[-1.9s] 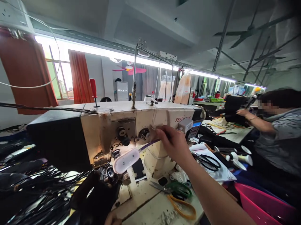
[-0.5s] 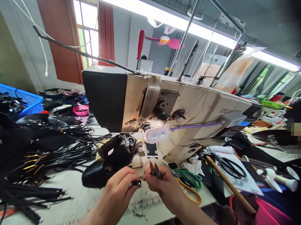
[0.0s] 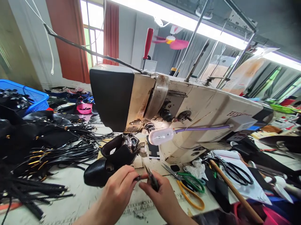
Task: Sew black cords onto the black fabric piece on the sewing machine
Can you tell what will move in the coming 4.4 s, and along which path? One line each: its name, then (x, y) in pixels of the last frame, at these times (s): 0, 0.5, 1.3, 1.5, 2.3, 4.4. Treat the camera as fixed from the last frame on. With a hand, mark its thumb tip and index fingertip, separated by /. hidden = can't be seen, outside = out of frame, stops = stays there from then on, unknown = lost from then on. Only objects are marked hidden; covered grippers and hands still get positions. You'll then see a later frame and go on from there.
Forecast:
small thread snips: (152, 179) (159, 171) (158, 174) (160, 181) (140, 140) (135, 181)
metal bobbin case: (137, 179) (140, 174) (138, 173) (135, 168) hidden hidden
left hand: (133, 178)/(139, 177) (138, 174)/(141, 174) (133, 171)/(138, 171) (133, 168)/(136, 166) (112, 154)/(109, 153) (124, 133)/(122, 134)
right hand: (140, 180)/(142, 183) (150, 172)/(147, 176) (149, 174)/(146, 181) (149, 175)/(147, 187) (133, 139)/(132, 140) (139, 185)/(136, 179)

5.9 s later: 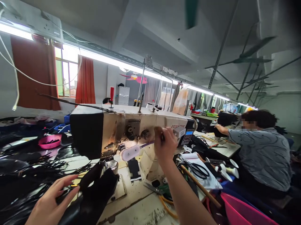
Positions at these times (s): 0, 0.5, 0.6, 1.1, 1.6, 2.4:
small thread snips: (161, 135) (148, 149) (158, 135) (155, 135) (156, 134) (138, 174)
right hand: (156, 129)/(153, 128) (153, 142)/(147, 139) (154, 139)/(150, 139) (152, 139)/(148, 139) (153, 139)/(149, 139) (135, 164)/(135, 167)

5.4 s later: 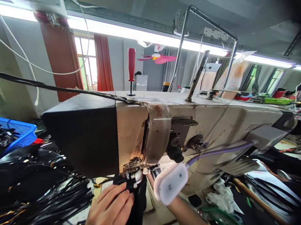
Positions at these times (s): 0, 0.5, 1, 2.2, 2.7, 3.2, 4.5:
black fabric shoe upper: (134, 200) (135, 204) (135, 203) (135, 201) (135, 201) (136, 202) (135, 207)

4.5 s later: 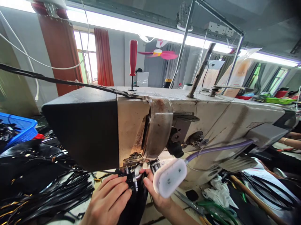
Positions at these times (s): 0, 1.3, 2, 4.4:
left hand: (123, 195)/(132, 193) (123, 196)/(135, 192) (119, 185)/(129, 185) (121, 182)/(127, 183)
right hand: (143, 181)/(138, 176) (148, 179)/(140, 171) (139, 187)/(134, 171) (140, 190)/(139, 183)

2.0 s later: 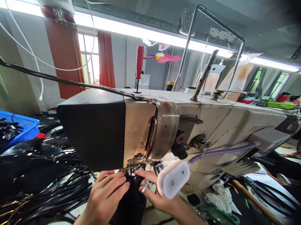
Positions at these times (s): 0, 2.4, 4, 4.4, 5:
left hand: (122, 186)/(131, 187) (123, 183)/(129, 185) (121, 183)/(129, 181) (122, 177)/(127, 176) (123, 174)/(125, 176)
right hand: (141, 189)/(136, 173) (142, 192)/(141, 185) (142, 187)/(133, 177) unknown

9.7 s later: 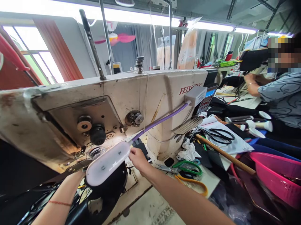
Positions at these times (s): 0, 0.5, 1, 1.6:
right hand: (124, 151)/(125, 159) (121, 154)/(123, 159) (140, 164)/(136, 160) (111, 183)/(102, 186)

